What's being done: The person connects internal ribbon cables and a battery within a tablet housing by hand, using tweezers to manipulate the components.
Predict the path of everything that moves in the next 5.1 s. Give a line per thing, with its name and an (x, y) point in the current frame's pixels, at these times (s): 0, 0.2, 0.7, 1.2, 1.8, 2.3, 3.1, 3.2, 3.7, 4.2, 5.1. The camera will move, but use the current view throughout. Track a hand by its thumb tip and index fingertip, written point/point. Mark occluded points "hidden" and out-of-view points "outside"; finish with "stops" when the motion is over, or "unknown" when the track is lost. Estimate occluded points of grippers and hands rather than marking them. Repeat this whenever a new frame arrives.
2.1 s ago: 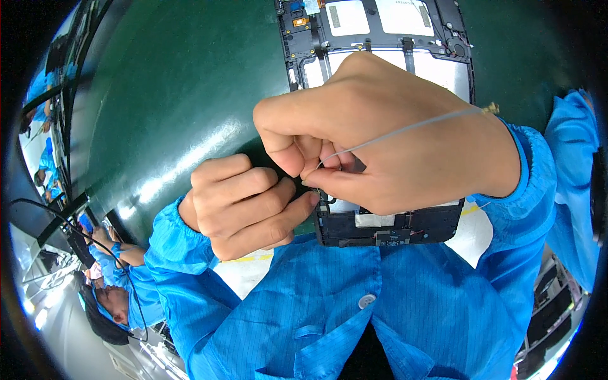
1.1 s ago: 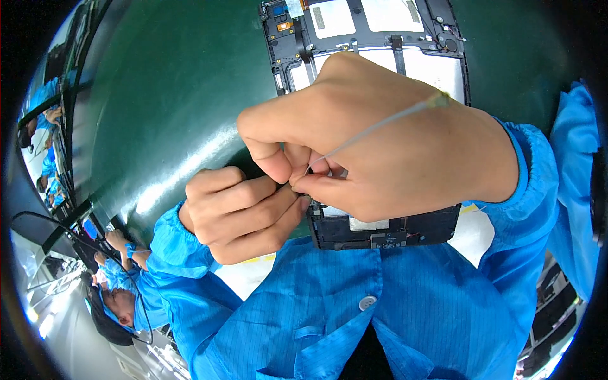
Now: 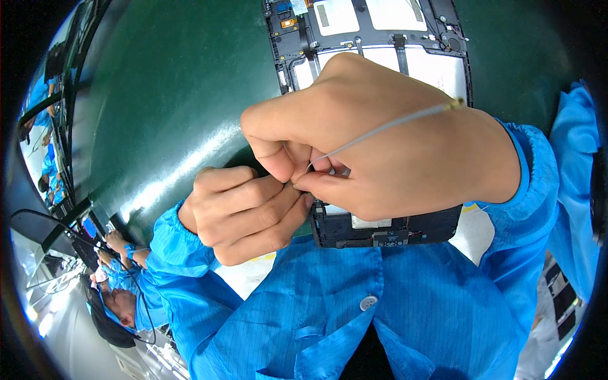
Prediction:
open black tablet housing: (372, 119) (369, 122) (366, 128) (380, 126) (386, 133) stops
thin gray antenna cable: (380, 129) (371, 128) (381, 127) (412, 139) (425, 151) (423, 136) (430, 153) (430, 149) (429, 147) (430, 145) (415, 118)
left hand: (288, 207)/(299, 197) (288, 210)/(297, 200) (276, 211)/(291, 198) (287, 208)/(296, 197) (301, 203)/(307, 196) (301, 207)/(306, 195) (299, 209)/(308, 196) (298, 206)/(310, 194) (296, 200)/(302, 192) (298, 205)/(303, 196) (293, 205)/(305, 192)
right hand: (309, 166)/(307, 164) (308, 165)/(303, 164) (311, 175)/(296, 171) (323, 176)/(306, 172) (332, 186)/(322, 176) (335, 187)/(334, 174) (342, 184)/(343, 172) (345, 179)/(343, 168) (335, 176)/(340, 165) (332, 176)/(334, 168) (329, 163)/(316, 162)

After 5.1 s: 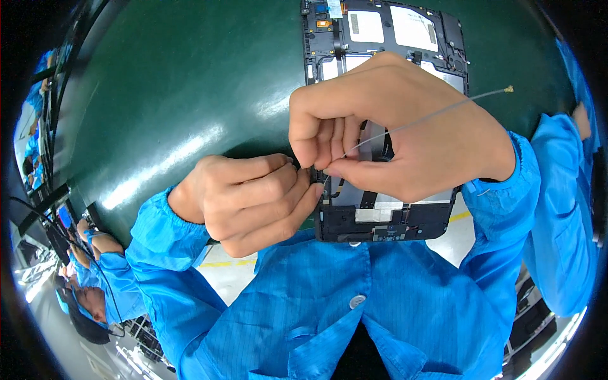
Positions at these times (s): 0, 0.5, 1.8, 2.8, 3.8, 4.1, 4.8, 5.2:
open black tablet housing: (385, 131) (383, 125) (373, 124) (366, 126) (366, 121) (369, 120) (392, 118) (398, 123)
thin gray antenna cable: (413, 123) (329, 102) (340, 100) (321, 96) (303, 90) (306, 92) (322, 94) (327, 94)
left hand: (289, 197)/(304, 184) (290, 203)/(309, 185) (279, 204)/(300, 181) (282, 201)/(296, 179) (266, 159)/(284, 128) (271, 159)/(291, 130) (300, 134)/(314, 105) (307, 127)/(320, 104)
right hand: (334, 155)/(324, 151) (325, 132)/(295, 115) (335, 112)/(293, 98) (317, 106)/(284, 86) (297, 91)/(287, 70) (302, 91)/(292, 70) (328, 67)/(330, 41) (336, 56)/(339, 33)

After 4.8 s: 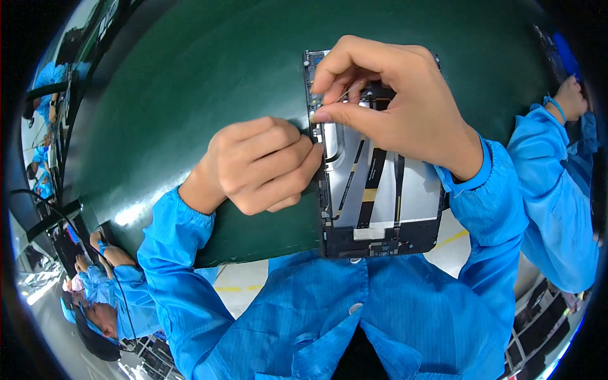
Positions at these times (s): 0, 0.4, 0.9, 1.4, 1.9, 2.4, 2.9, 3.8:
open black tablet housing: (378, 154) (383, 158) (390, 157) (388, 154) (384, 157) (428, 146) outside hidden
thin gray antenna cable: (319, 138) (323, 138) (330, 135) (332, 132) (315, 130) hidden hidden hidden
left hand: (303, 171)/(313, 147) (308, 165)/(318, 147) (305, 130)/(328, 113) (298, 118)/(325, 99) (291, 125)/(312, 101) (358, 233)/(399, 215) (178, 131)/(186, 91) outside
right hand: (323, 115)/(323, 94) (329, 106)/(330, 86) (332, 96)/(339, 83) (337, 89)/(336, 69) (352, 38)/(356, 17) (345, 13)/outside outside (527, 12)/outside

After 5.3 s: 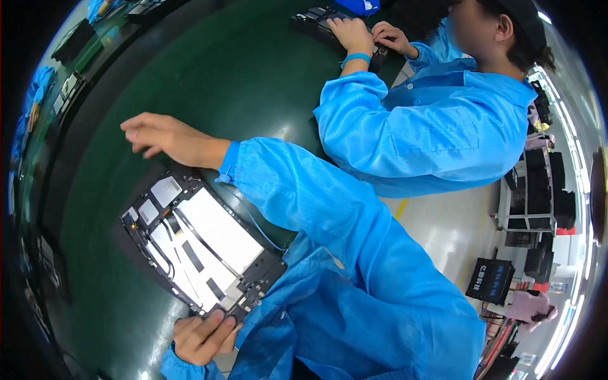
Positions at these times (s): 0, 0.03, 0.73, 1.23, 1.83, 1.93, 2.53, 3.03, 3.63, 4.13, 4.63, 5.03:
open black tablet housing: (201, 245) (202, 246) (208, 242) (206, 243) (206, 240) (202, 247) (195, 249) (189, 256) (190, 252) (196, 249) stops
black foam sheet: (138, 199) (139, 198) (147, 195) (146, 180) (146, 183) (141, 192) (132, 234) (131, 239) (133, 235) (134, 229) stops
left hand: (221, 325)/(212, 321) (225, 323)/(219, 318) (213, 303)/(218, 291) (141, 242)/(134, 223) (145, 253)/(124, 224) (152, 260)/(131, 232) (179, 286)/(176, 268) (167, 287)/(163, 272) (166, 273)/(162, 261) (166, 262)/(159, 248) (160, 258)/(158, 245) (152, 260)/(152, 250)
right hand: (128, 132)/(125, 125) (127, 143)/(124, 133) (214, 29)/(225, 28) (251, 5)/(241, 4) (242, 8)/(210, 9) (236, 12)/(210, 15) (169, 202)/(155, 203) (164, 212)/(162, 204) (164, 211)/(161, 205) (174, 202)/(169, 200) (183, 207)/(180, 203) (177, 212)/(174, 210)

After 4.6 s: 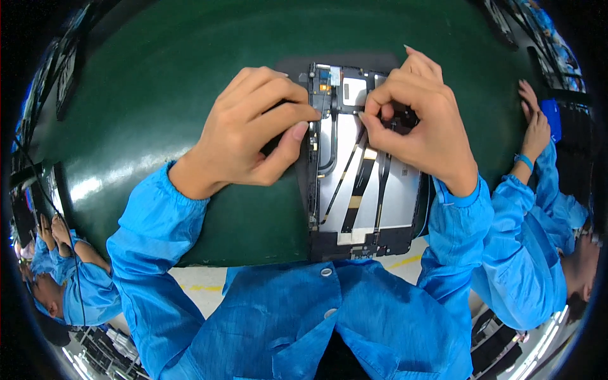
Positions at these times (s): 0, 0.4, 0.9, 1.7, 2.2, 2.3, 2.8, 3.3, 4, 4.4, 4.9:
open black tablet housing: (365, 161) (365, 161) (365, 161) (365, 161) (365, 161) (365, 161) (365, 161) (363, 168) (352, 166) (373, 189) (362, 181)
thin black antenna cable: (328, 114) (320, 114) (313, 112) (320, 116) (326, 119) (327, 118) (329, 131) (339, 132) (344, 115) hidden hidden
left hand: (293, 130)/(308, 117) (283, 123)/(297, 115) (279, 126)/(287, 115) (282, 114)/(292, 113) (287, 130)/(298, 120) (289, 137)/(299, 122) (293, 151)/(302, 127) (300, 166)/(310, 127) (298, 147)/(307, 128) (361, 147)/(343, 134) (365, 182)/(359, 157)
right hand: (373, 116)/(379, 113) (359, 113)/(364, 110) (348, 105)/(359, 97) (355, 115)/(364, 111) (363, 124)/(368, 122) (364, 129)/(369, 126) (356, 152)/(365, 144) (369, 145)/(376, 137) (398, 143)/(398, 119) (415, 115)/(416, 97) (416, 90)/(416, 84)

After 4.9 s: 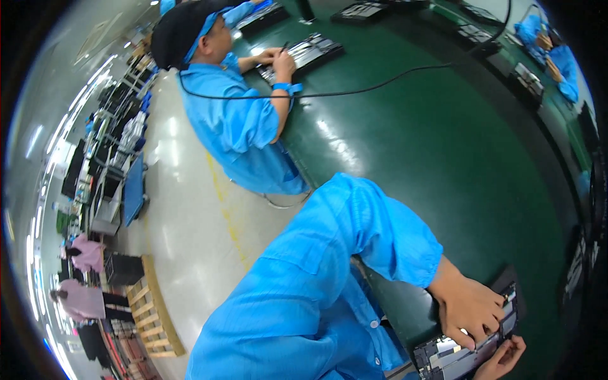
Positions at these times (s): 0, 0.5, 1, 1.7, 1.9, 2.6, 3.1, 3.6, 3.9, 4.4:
open black tablet housing: (464, 350) (468, 327) stops
thin black antenna cable: hidden hidden (487, 301) (488, 307) (492, 310) (493, 306) (494, 309) (493, 308) (494, 306) (493, 315)
left hand: (460, 351)/(469, 338) (443, 345)/(457, 339) (448, 325)/(465, 335) (452, 316)/(464, 328) (462, 302)/(477, 316) (484, 281)/(491, 285) (473, 290)/(483, 312) (477, 292)/(481, 295) (480, 286)/(482, 286) (483, 303)/(494, 315)
right hand: (511, 339)/(513, 336) (505, 326)/(504, 325) (489, 333)/(494, 323) (491, 332)/(502, 324) (495, 329)/(504, 325) (503, 322)/(507, 323) (508, 323)/(514, 322) (490, 330)/(509, 309) stops

